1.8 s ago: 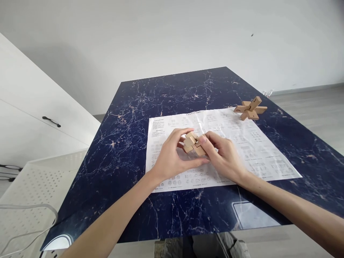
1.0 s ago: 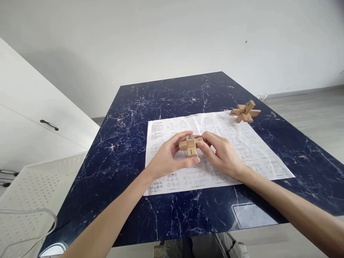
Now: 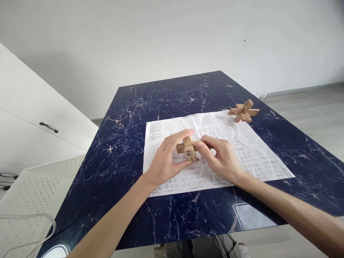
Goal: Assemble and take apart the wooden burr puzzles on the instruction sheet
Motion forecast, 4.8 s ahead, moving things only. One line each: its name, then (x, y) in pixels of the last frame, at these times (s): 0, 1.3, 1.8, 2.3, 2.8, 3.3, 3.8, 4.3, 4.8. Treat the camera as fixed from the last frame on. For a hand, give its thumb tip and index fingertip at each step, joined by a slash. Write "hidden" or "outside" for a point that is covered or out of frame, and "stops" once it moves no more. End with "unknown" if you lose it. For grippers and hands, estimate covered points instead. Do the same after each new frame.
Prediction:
small chunky wooden burr puzzle: (189, 149) (201, 128) (235, 126) (250, 133) stops
left hand: (199, 162)/(194, 134) (187, 153)/(181, 129) (186, 152)/(186, 138) (186, 153)/(188, 142) (186, 153)/(188, 151) (187, 157)/(190, 158) stops
right hand: (196, 143)/(208, 157) (208, 123)/(215, 138) (245, 121)/(248, 137) (216, 140)/(228, 154) (185, 141)/(190, 148) stops

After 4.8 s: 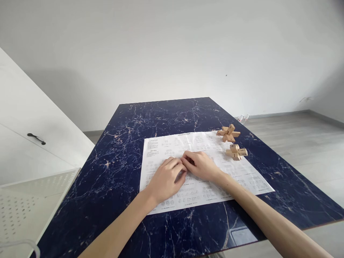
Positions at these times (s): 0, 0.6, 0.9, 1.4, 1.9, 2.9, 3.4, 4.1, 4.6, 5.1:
flat slotted wooden puzzle piece 2: (229, 132) (229, 132) (229, 132) (229, 132) (229, 132) (229, 132) (229, 132) (229, 132) (226, 130) (221, 128)
flat notched wooden puzzle piece 3: (228, 133) (228, 133) (228, 133) (228, 133) (228, 133) (228, 133) (228, 133) (228, 133) (223, 133) (220, 132)
right hand: (182, 159)/(187, 166) (182, 159)/(187, 166) (183, 159)/(187, 166) (183, 159)/(188, 166) (183, 159)/(188, 166) (183, 159)/(188, 166) (191, 147)/(195, 155) (222, 133)/(221, 128) (218, 136)/(220, 129) (219, 135)/(218, 125)

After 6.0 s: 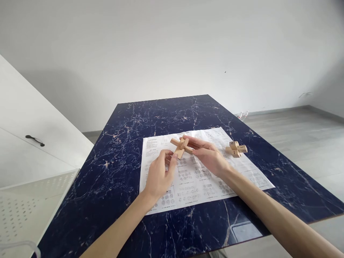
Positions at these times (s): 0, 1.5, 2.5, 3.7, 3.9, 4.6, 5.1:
flat slotted wooden puzzle piece 1: (182, 148) (180, 158) (183, 159) (176, 155) (176, 156) (177, 156) (179, 158)
flat slotted wooden puzzle piece 2: (182, 146) (180, 152) (182, 155) (181, 152) (180, 152) (174, 158) (174, 161)
flat notched wooden puzzle piece 3: (182, 146) (178, 157) (182, 159) (172, 152) (171, 152) (170, 157) (170, 159)
left hand: (177, 155)/(175, 158) (190, 170)/(177, 145) (193, 176)/(179, 144) (185, 166)/(178, 145) (184, 166)/(177, 145) (184, 167)/(169, 139) (186, 170)/(170, 140)
right hand: (192, 151)/(184, 138) (189, 150)/(188, 154) (191, 151)/(191, 153) (183, 156)/(185, 161) (181, 160)/(183, 161) (181, 162)/(182, 164) (184, 161)/(182, 162)

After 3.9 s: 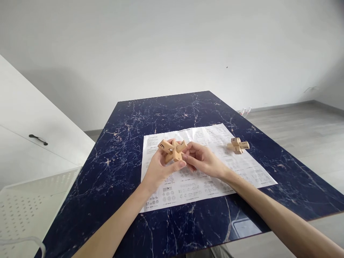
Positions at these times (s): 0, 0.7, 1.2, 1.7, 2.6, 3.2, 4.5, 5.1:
flat slotted wooden puzzle piece 1: (176, 153) (178, 153) (179, 155) (183, 157) (149, 141) (150, 145) (147, 145) (147, 145)
flat slotted wooden puzzle piece 2: (180, 149) (174, 155) (174, 157) (177, 159) (183, 143) (181, 145) (183, 154) (183, 153)
flat notched wooden puzzle piece 3: (171, 149) (170, 154) (170, 155) (173, 160) (181, 142) (177, 145) (178, 153) (177, 152)
left hand: (185, 163)/(177, 142) (184, 164)/(169, 136) (186, 167)/(170, 137) (191, 177)/(180, 141) (160, 146)/(142, 133) (158, 146)/(148, 136) (180, 153)/(179, 155) (176, 150)/(177, 153)
right hand: (182, 157)/(183, 158) (181, 159)/(183, 161) (184, 158)/(183, 159) (186, 161)/(188, 165) (188, 146)/(189, 147) (186, 147)/(187, 149) (179, 160)/(179, 158) (179, 159)/(178, 155)

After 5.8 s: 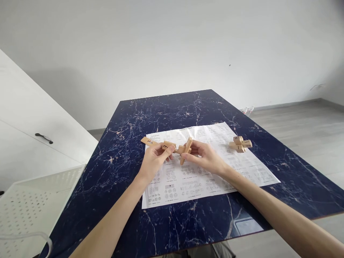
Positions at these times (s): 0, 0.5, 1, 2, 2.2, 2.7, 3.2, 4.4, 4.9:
flat slotted wooden puzzle piece 1: (149, 143) (149, 143) (149, 143) (149, 143) (149, 143) (149, 143) (149, 143) (151, 151) (152, 150)
flat slotted wooden puzzle piece 2: (186, 150) (188, 152) (188, 154) (189, 145) (184, 149) (179, 151) (152, 144) stops
flat notched wooden puzzle piece 3: (176, 148) (178, 150) (177, 152) (177, 156) (177, 157) (175, 156) (148, 145) (147, 144) (150, 145)
left hand: (176, 146)/(176, 150) (178, 148)/(177, 153) (177, 148)/(178, 156) (175, 145)/(177, 156) (176, 147)/(178, 157) (173, 144)/(175, 155) (146, 135)/(148, 146) (142, 138)/(143, 140) (165, 149)/(149, 133)
right hand: (182, 156)/(182, 153) (184, 156)/(185, 147) (193, 156)/(187, 151) (189, 142)/(183, 146) (185, 148)/(179, 151) (182, 156)/(176, 154) (181, 158)/(178, 155) stops

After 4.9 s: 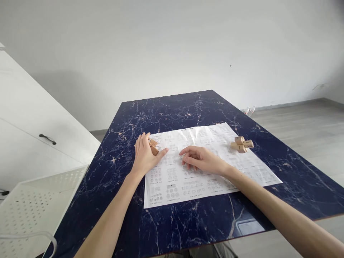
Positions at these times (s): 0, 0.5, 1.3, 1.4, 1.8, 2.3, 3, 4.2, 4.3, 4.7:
small chunky wooden burr puzzle: (241, 145) (241, 145) (241, 145) (241, 145) (245, 143) hidden hidden (194, 158) (192, 159) (188, 162)
flat slotted wooden puzzle piece 1: (154, 150) (153, 150) (154, 150) (154, 150) (154, 150) (154, 150) (144, 150) stops
left hand: (167, 149)/(151, 133) (166, 149)/(147, 133) (165, 149)/(152, 135) (164, 149)/(153, 136) (162, 149)/(154, 138) (163, 149)/(156, 139) (172, 153)/(173, 148) (193, 168)/(187, 152) (195, 167)/(188, 155) (202, 173)/(198, 165)
right hand: (182, 159)/(180, 158) (191, 145)/(189, 147) (211, 136)/(207, 130) (219, 134)/(214, 127) (224, 140)/(213, 128) (219, 136)/(213, 129) (215, 135)/(207, 131) (193, 146)/(191, 147) (192, 149)/(190, 150) (190, 155)/(189, 155)

